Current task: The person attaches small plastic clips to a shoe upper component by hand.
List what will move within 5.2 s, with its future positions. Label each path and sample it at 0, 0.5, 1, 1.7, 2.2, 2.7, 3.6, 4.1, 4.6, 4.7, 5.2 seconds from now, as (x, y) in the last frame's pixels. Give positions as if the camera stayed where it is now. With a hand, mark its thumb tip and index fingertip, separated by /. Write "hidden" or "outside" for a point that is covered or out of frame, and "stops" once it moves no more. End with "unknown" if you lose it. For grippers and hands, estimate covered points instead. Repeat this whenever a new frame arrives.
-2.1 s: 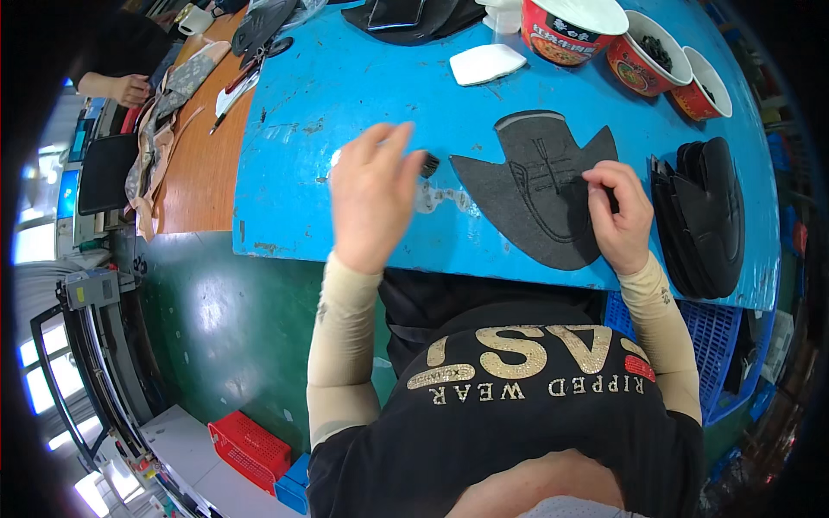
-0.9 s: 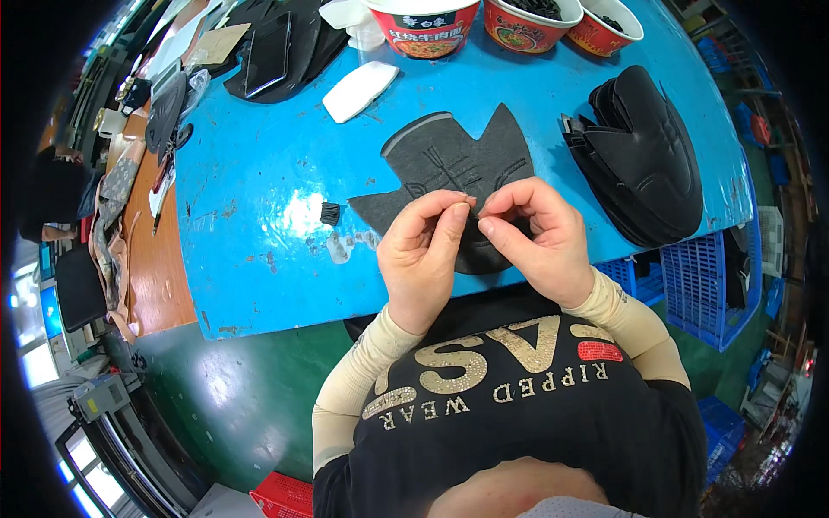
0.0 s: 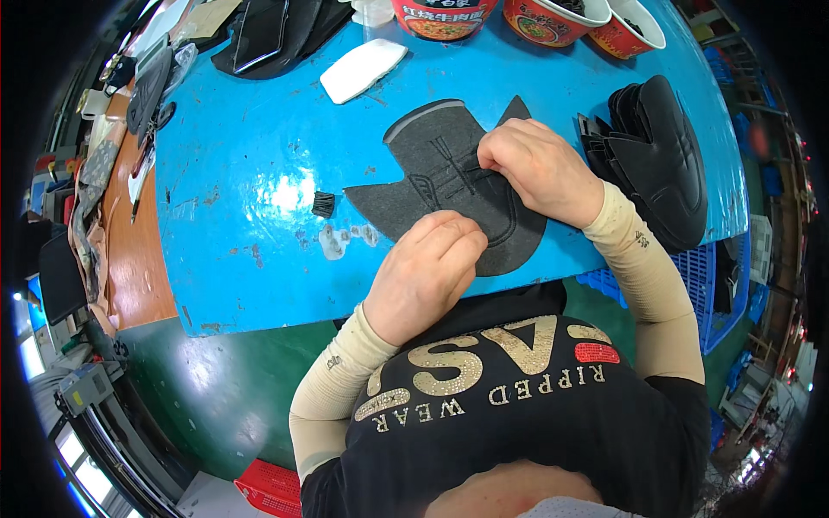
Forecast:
small black plastic clip: hidden hidden hidden hidden (465, 231) (463, 238) (469, 165) (470, 167) hidden hidden hidden
left hand: (463, 256)/(481, 240) (469, 201)/(470, 177) (439, 215)/(454, 178) (401, 259)/(393, 241) (456, 246)/(451, 232) (463, 252)/(453, 227) (450, 211)/(462, 180) (459, 196)/(459, 167) (456, 224)/(453, 203) (452, 234)/(444, 215) (467, 237)/(466, 224)
right hand: (501, 165)/(492, 159) (497, 171)/(488, 161) (518, 162)/(510, 137) (512, 139)/(524, 102) (472, 240)/(472, 214) (475, 239)/(479, 217) (485, 159)/(492, 143) (497, 174)/(490, 166) (476, 217)/(473, 208) (469, 230)/(465, 224) (478, 233)/(482, 236)

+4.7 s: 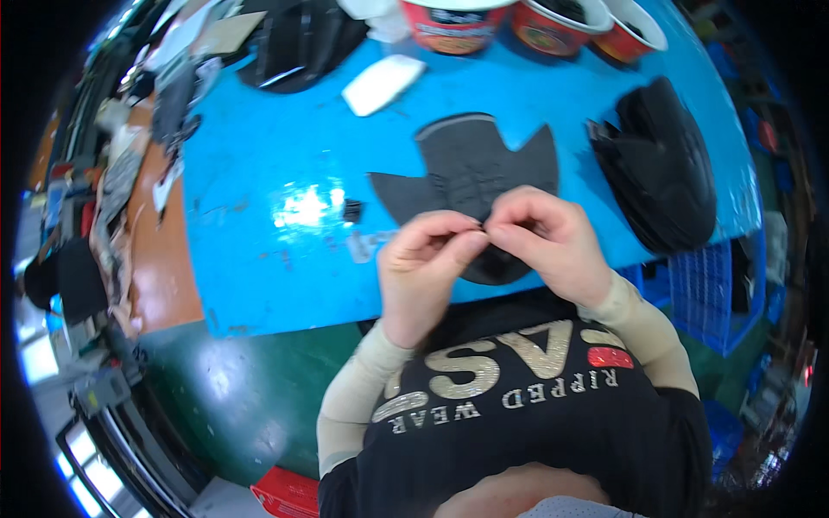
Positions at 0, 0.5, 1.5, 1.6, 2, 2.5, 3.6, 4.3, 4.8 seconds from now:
small black plastic clip: (483, 227) (496, 229) (481, 234) (476, 241) (473, 180) (471, 181) (470, 186) (468, 179) hidden
small black plastic clip: hidden hidden hidden hidden hidden hidden hidden (484, 240) (477, 193)
left hand: (481, 240)/(474, 222) (496, 242)/(494, 230) (476, 244)/(470, 233) (471, 252)/(464, 242) (435, 232)/(442, 221) (459, 218)/(466, 202) (457, 222)/(463, 204) (459, 252)/(469, 242) (453, 243)/(454, 229)
right hand: (497, 236)/(494, 231) (505, 239)/(509, 243) (491, 235)/(496, 233) (492, 242)/(497, 242) (492, 176)/(491, 170) (494, 181)/(486, 173) (504, 192)/(492, 180) (504, 245)/(502, 238) (494, 199)/(496, 190)

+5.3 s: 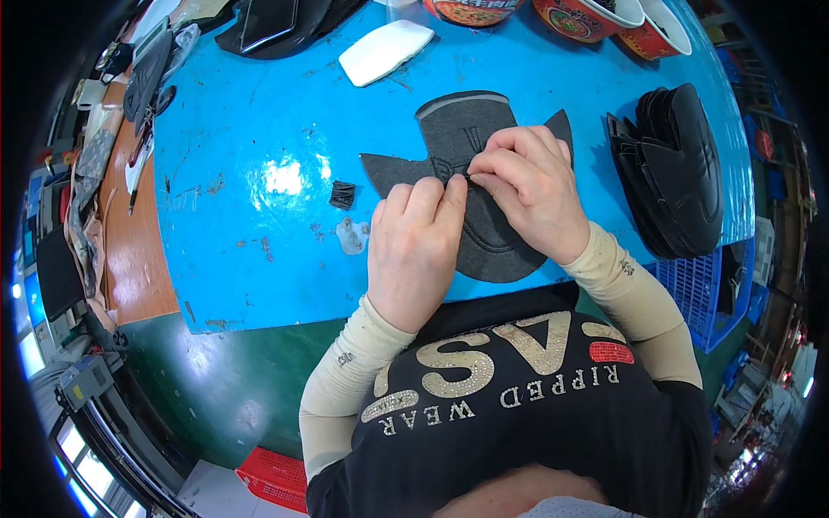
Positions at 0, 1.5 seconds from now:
left hand: (445, 213)/(459, 183) (414, 228)/(412, 206)
right hand: (482, 179)/(482, 170) (540, 171)/(552, 130)

